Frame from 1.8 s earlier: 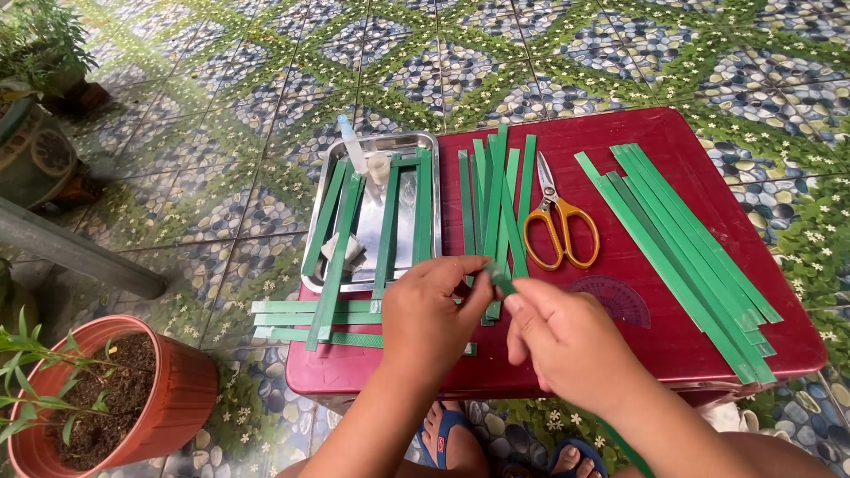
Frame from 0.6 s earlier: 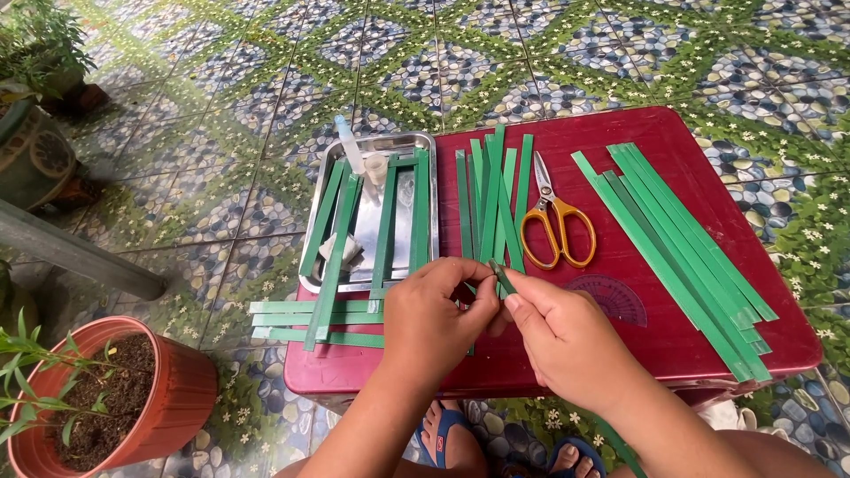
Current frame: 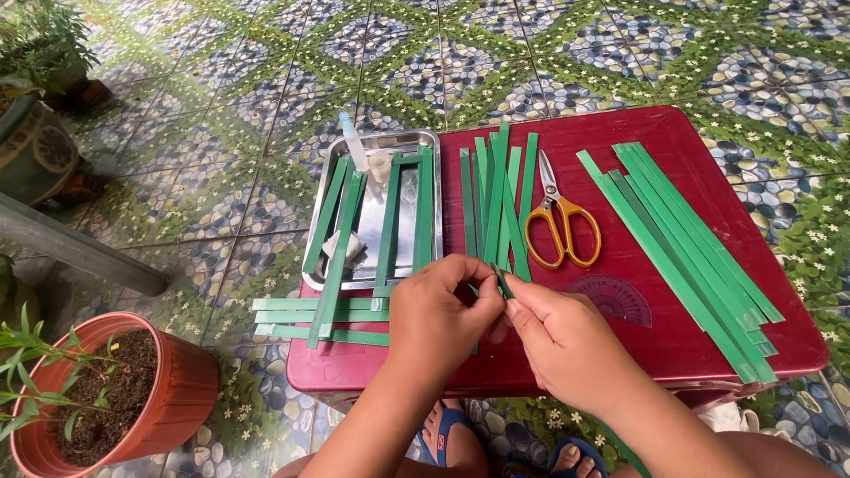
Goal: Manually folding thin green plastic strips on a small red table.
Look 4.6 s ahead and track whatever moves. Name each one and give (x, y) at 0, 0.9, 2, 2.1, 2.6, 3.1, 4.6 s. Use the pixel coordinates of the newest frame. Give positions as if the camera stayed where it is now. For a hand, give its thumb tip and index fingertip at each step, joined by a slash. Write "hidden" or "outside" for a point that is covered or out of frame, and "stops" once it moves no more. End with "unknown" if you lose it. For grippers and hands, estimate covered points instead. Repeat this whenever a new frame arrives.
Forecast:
right hand: (510, 303)/(487, 314) (513, 316)/(486, 279) (511, 305)/(488, 304) (510, 307)/(482, 299) (517, 302)/(487, 283) (509, 308)/(489, 320) (511, 305)/(487, 329)

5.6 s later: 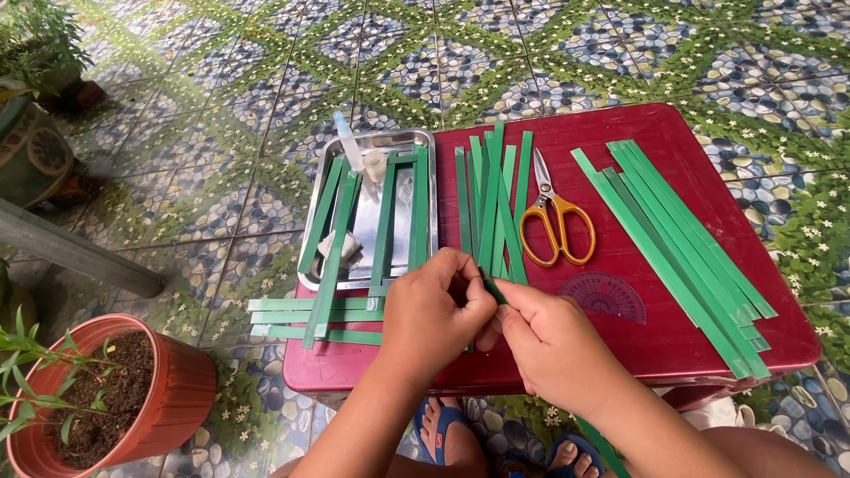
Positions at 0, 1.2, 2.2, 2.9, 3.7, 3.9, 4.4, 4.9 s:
left hand: (469, 288)/(469, 288) (470, 290)/(480, 284) (469, 285)/(479, 279) (469, 285)/(480, 278) (436, 268)/(454, 274) (456, 269)/(461, 263) (483, 284)/(484, 282) (472, 290)/(472, 289)
right hand: (500, 306)/(467, 318) (502, 309)/(486, 332) (502, 308)/(488, 335) (503, 307)/(487, 332) (503, 310)/(481, 340) (515, 305)/(477, 297) (520, 309)/(492, 265) (504, 314)/(485, 272)

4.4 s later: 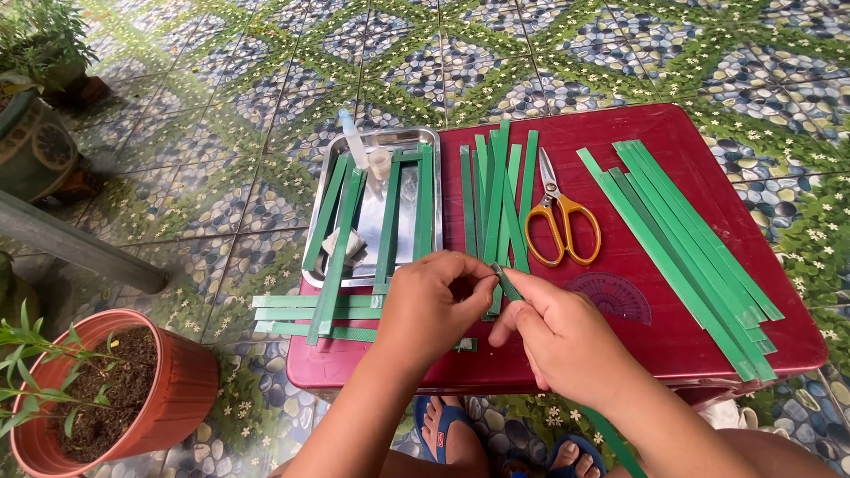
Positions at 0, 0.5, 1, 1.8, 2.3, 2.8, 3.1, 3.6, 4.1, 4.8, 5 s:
long green plastic strip: (595, 418) (593, 427) (589, 427) (590, 428) (590, 429) (590, 429) (589, 429) (587, 429) (591, 431) (592, 441) (592, 440)
left hand: (488, 283)/(489, 280) (476, 289)/(476, 288) (461, 280)/(461, 279) (482, 287)/(480, 290) (479, 289)/(475, 290) (477, 287)/(472, 286) (475, 288)/(471, 283) (452, 273)/(456, 276) (483, 288)/(485, 289) (476, 290)/(474, 289) (474, 286)/(472, 286)
right hand: (525, 308)/(497, 264) (509, 313)/(490, 271) (509, 315)/(492, 271) (509, 311)/(480, 279) (508, 312)/(485, 278) (509, 311)/(482, 279) (508, 311)/(486, 275) (511, 313)/(496, 273) (510, 311)/(492, 276) (505, 313)/(479, 311) (505, 312)/(488, 282)

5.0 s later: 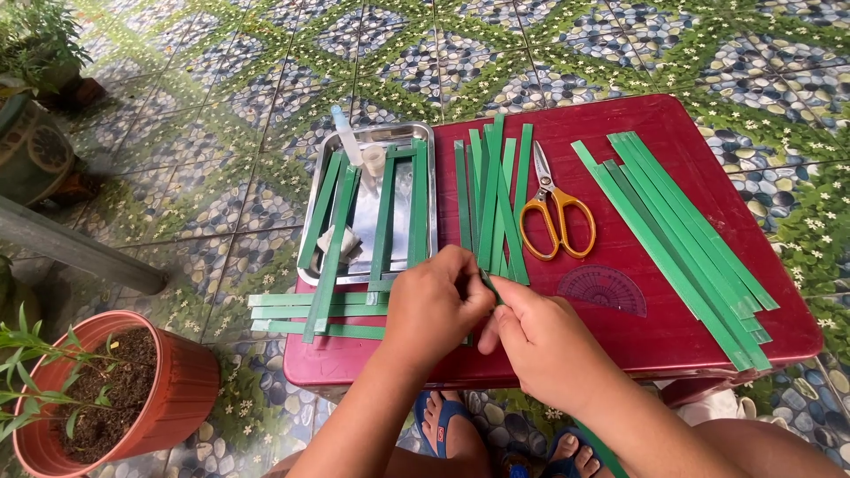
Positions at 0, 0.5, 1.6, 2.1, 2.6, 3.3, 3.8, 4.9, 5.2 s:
long green plastic strip: (587, 432) (588, 416) (595, 424) (596, 426) (594, 408) (613, 444) (623, 458) (589, 406) (587, 401)
left hand: (469, 281)/(467, 281) (489, 276)/(483, 275) (470, 282)/(474, 275) (468, 278)/(476, 272) (469, 268)/(474, 258) (483, 290)/(480, 282) (474, 280)/(480, 278) (477, 273)/(491, 271) (485, 277)/(489, 276)
right hand: (499, 306)/(483, 276) (513, 297)/(497, 256) (501, 304)/(484, 324) (503, 306)/(485, 324) (517, 298)/(491, 268) (509, 305)/(497, 324) (503, 305)/(490, 318) (509, 303)/(483, 309) (512, 299)/(492, 271)

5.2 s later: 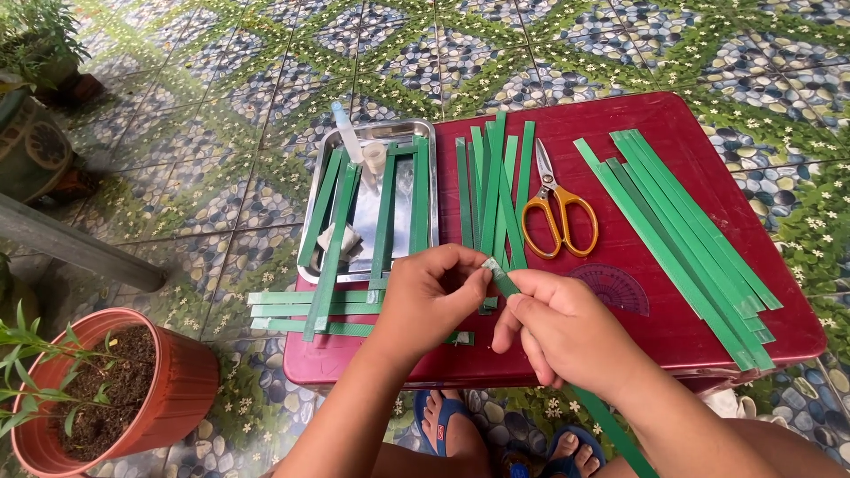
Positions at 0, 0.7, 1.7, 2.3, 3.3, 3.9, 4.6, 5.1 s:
long green plastic strip: (588, 401) (599, 417) (497, 289) (600, 415) (495, 284) (612, 440) (495, 286) (497, 275)
left hand: (486, 276)/(490, 275) (479, 275)/(484, 274) (477, 274)/(486, 269) (486, 275)/(485, 265) (475, 283)/(471, 283) (488, 278)/(486, 270) (477, 284)/(475, 284) (491, 254)/(502, 261)
right hand: (513, 298)/(493, 270) (513, 301)/(513, 328) (507, 302)/(499, 329) (520, 298)/(499, 263) (508, 306)/(500, 324) (513, 297)/(502, 322) (508, 307)/(505, 335) (519, 289)/(504, 299)

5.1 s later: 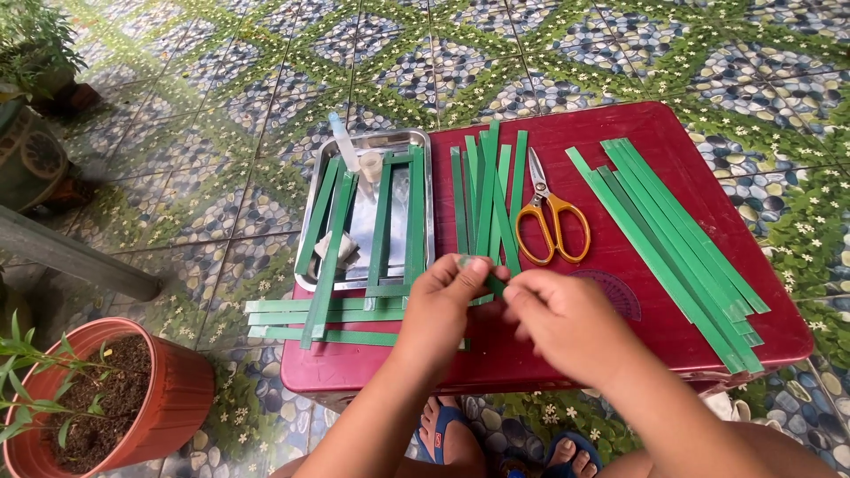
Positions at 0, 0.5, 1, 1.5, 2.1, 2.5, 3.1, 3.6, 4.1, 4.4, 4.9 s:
long green plastic strip: (491, 280) (459, 362) (457, 370) (454, 370) (454, 372) (457, 374) (458, 376) (452, 383) (443, 389) (439, 401) (454, 404)
clear plastic protractor: (608, 292) (590, 287) (608, 317) (607, 314) (589, 304) (575, 299) (512, 296) stops
left hand: (485, 260)/(496, 266) (466, 253)/(487, 260) (466, 258)/(493, 266) (463, 260)/(493, 266) (465, 260)/(493, 268) (466, 277)/(499, 272) (476, 275)/(502, 253) (479, 289)/(513, 256) (478, 298)/(514, 255) (483, 297)/(516, 256) (499, 287)/(527, 270)
right hand: (513, 294)/(498, 304) (578, 300)/(596, 259) (580, 306)/(599, 280) (590, 326)/(609, 279) (598, 328)/(613, 287) (577, 302)/(596, 305) (507, 291)/(501, 296) (512, 289)/(508, 307) (509, 283)/(504, 300) (507, 281)/(503, 297) (513, 278)/(502, 291)

